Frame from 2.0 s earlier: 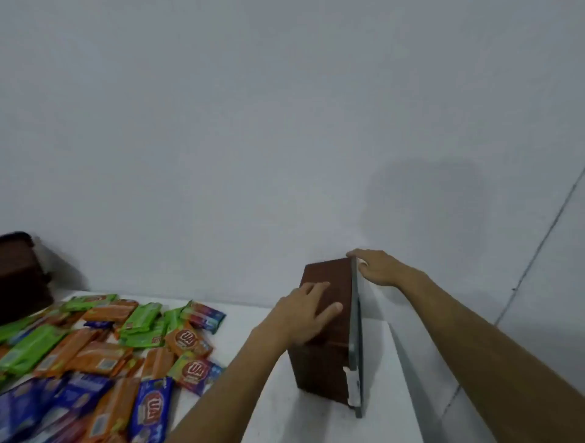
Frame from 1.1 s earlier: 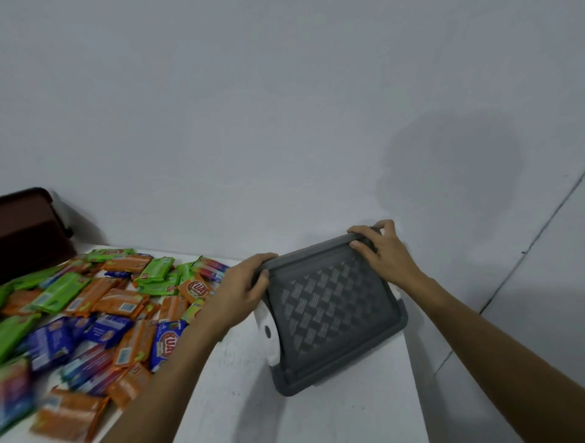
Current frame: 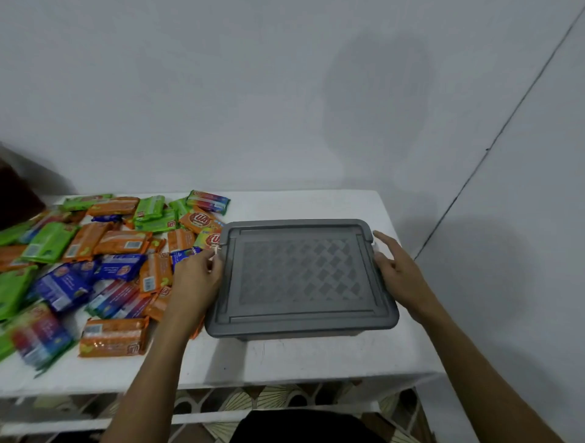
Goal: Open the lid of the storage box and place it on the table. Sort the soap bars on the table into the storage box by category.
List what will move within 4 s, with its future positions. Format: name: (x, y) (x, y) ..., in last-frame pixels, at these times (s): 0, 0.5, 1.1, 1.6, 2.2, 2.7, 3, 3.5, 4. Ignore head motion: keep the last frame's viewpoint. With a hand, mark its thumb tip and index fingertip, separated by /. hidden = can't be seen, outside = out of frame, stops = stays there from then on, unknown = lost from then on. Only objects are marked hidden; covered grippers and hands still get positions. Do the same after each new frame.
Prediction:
brown storage box: (302, 290) (304, 289) (304, 289) (304, 289) (304, 289) (298, 291) (304, 304) (302, 297) (302, 297)
gray plastic lid: (300, 274) (302, 275) (291, 205) (293, 155) (304, 161) stops
left hand: (218, 253)/(221, 263) (231, 266)/(222, 259) (170, 212)/(192, 214) (235, 166)/(229, 144) (260, 174)/(255, 152) (241, 231)/(242, 225) (234, 250)/(240, 240) (162, 272)/(150, 256) (181, 265)/(168, 244)
right hand: (376, 249)/(370, 230) (376, 269)/(373, 258) (397, 210)/(381, 209) (355, 165)/(353, 143) (346, 175)/(351, 151) (344, 227)/(339, 216) (350, 244)/(344, 235) (228, 231)/(225, 214) (223, 239)/(215, 224)

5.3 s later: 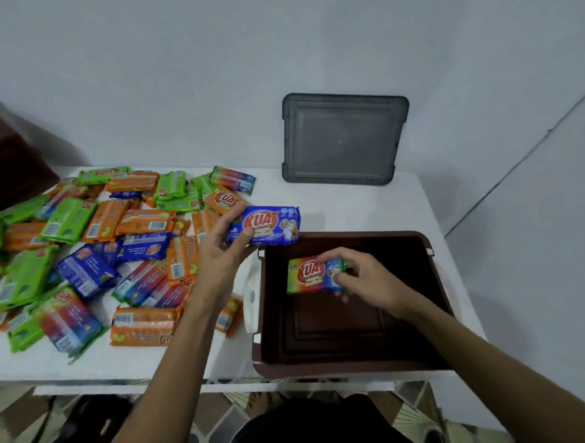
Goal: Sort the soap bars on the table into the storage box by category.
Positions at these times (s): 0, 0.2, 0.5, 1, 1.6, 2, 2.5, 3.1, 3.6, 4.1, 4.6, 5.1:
rainbow soap bar: (316, 275) (306, 283) (306, 286) (302, 290) (302, 290) (302, 290) (302, 290) (302, 290) (302, 290) (302, 290) hidden hidden
blue soap bar: (265, 226) (269, 228) (273, 229) (357, 268) (346, 284) (356, 283) stops
orange soap bar: (226, 313) (226, 313) (226, 313) (226, 313) (226, 313) (226, 313) (202, 304) (188, 281) (316, 268) (305, 282) stops
orange soap bar: (144, 326) (144, 326) (144, 326) (144, 326) (144, 326) (144, 326) (148, 327) (116, 270) (245, 251) (272, 256) (320, 268) (378, 268)
left hand: (249, 227)/(244, 204) (254, 230)/(248, 206) (261, 232)/(254, 208) (287, 251)/(296, 233) (255, 260)/(265, 243) (172, 316)/(178, 295) (126, 348)/(142, 305) (67, 279)/(84, 262) (223, 265)/(223, 244) (257, 271)/(256, 242) (322, 241)/(307, 202) (271, 270)/(271, 255)
right hand: (335, 275)/(319, 260) (319, 287)/(310, 275) (321, 279)/(319, 268) (377, 264)/(372, 254) (348, 290)/(352, 268) (232, 289)/(225, 261) (215, 327)/(199, 301) (198, 272)/(197, 259) (334, 266)/(324, 257) (323, 284)/(313, 270) (338, 264)/(339, 223) (385, 264)/(382, 259)

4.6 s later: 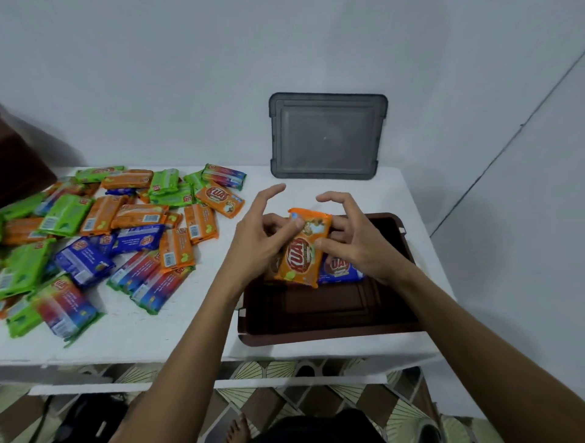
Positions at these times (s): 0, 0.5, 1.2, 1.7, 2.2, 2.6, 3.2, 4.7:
orange soap bar: (302, 248) (359, 252) (342, 266) (342, 266) (342, 266) (342, 266) (342, 266) hidden
orange soap bar: (220, 199) (220, 199) (220, 199) (216, 197) (230, 189) (279, 184) (290, 262) (281, 267)
orange soap bar: (176, 249) (176, 249) (176, 249) (179, 244) (169, 230) (187, 208) (249, 233) (337, 265)
left hand: (300, 219)/(286, 185) (256, 252)/(257, 238) (233, 249)/(233, 235) (199, 249)/(162, 235) (173, 230)/(155, 217) (204, 222)/(165, 188) (252, 248)/(227, 220) (179, 283)/(183, 271)
right hand: (315, 241)/(316, 204) (363, 245)/(360, 240) (311, 224)/(312, 222) (217, 209)/(220, 191) (226, 188)/(221, 178) (296, 183)/(285, 172) (310, 265)/(298, 250) (249, 250)/(247, 230)

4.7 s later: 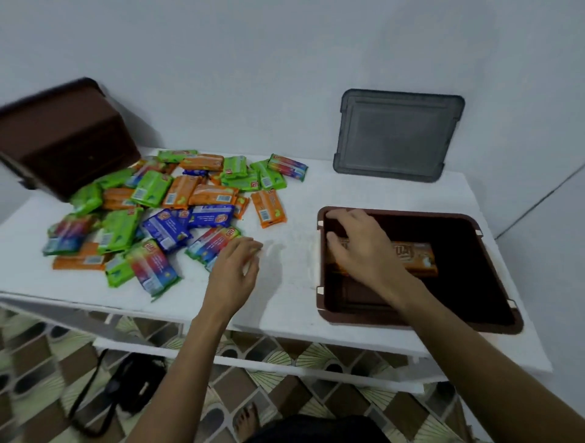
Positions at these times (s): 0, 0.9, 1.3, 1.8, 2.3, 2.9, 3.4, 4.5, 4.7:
rainbow soap bar: (219, 258) (231, 241) (297, 214) (371, 239) (356, 250) stops
rainbow soap bar: (152, 268) (156, 255) (216, 217) (325, 221) (348, 220) (420, 248) (407, 252) stops
rainbow soap bar: (210, 244) (210, 244) (210, 244) (210, 244) (210, 244) (210, 244) (210, 244) (223, 238) (231, 229)
left hand: (257, 258)/(261, 247) (169, 257)/(146, 240) (218, 223)/(196, 200) (323, 229)/(307, 199) (346, 225)/(332, 197) (327, 235)/(329, 223) (323, 238)/(327, 229) (182, 219)/(160, 214) (176, 210)/(160, 197)
right hand: (330, 233)/(328, 215) (225, 241)/(219, 220) (319, 202)/(304, 195) (385, 247)/(376, 230) (392, 221)/(386, 207) (441, 244)/(438, 235) (412, 240)/(416, 225) (213, 257)/(207, 237) (227, 237)/(212, 221)

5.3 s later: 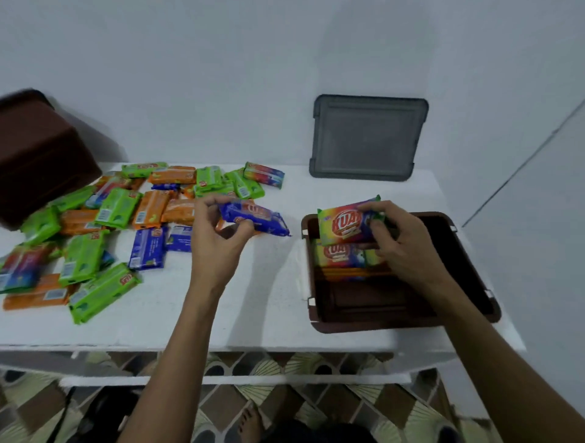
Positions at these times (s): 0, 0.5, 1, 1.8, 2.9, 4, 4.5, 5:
rainbow soap bar: (351, 222) (342, 247) stops
blue soap bar: (255, 218) (303, 238) (344, 226) (393, 248) hidden (393, 247) stops
rainbow soap bar: (263, 174) (263, 174) (263, 174) (263, 174) (261, 174) (375, 233) (345, 292) (346, 296)
orange soap bar: (181, 211) (181, 211) (181, 211) (181, 211) (194, 211) (304, 212) (323, 237) (353, 237)
left hand: (248, 222)/(232, 200) (296, 247)/(282, 225) (334, 236)/(321, 207) (316, 247)/(318, 233) (191, 222)/(204, 197) (307, 214)/(295, 195) (322, 237)/(314, 220) (351, 241)/(344, 216)
right hand: (375, 218)/(361, 211) (366, 251)/(351, 238) (376, 223)/(367, 205) (404, 239)/(405, 225) (271, 185)/(263, 171) (399, 230)/(384, 220) (366, 295)/(351, 284) (390, 249)/(385, 240)

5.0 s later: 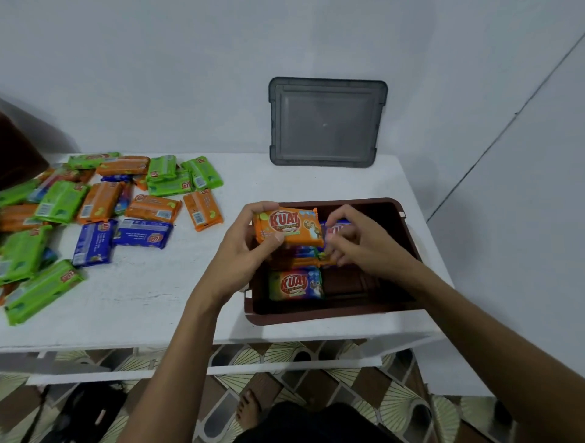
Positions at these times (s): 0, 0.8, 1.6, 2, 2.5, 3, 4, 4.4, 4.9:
orange soap bar: (288, 227) (346, 277) (346, 283) (345, 286) (345, 286) (345, 286) (345, 286) (345, 286) hidden
orange soap bar: (203, 209) (203, 209) (203, 209) (200, 208) (227, 180) (305, 271) (299, 280) stops
blue soap bar: (143, 233) (143, 233) (142, 229) (147, 237) (156, 195) (254, 220) (331, 233) (356, 269) (349, 278)
left hand: (281, 231)/(277, 205) (256, 243)/(257, 230) (155, 244)/(159, 222) (141, 246)/(147, 216) (169, 213)/(141, 163) (254, 237)/(232, 202) (328, 251)/(312, 213) (279, 240)/(273, 223) (272, 243)/(270, 230)
right hand: (328, 238)/(325, 229) (363, 287)/(355, 275) (205, 206)/(193, 193) (201, 227)/(191, 219) (232, 175)/(225, 161) (322, 264)/(305, 255) (358, 239)/(348, 219) (369, 264)/(365, 256) (350, 268)/(353, 253)

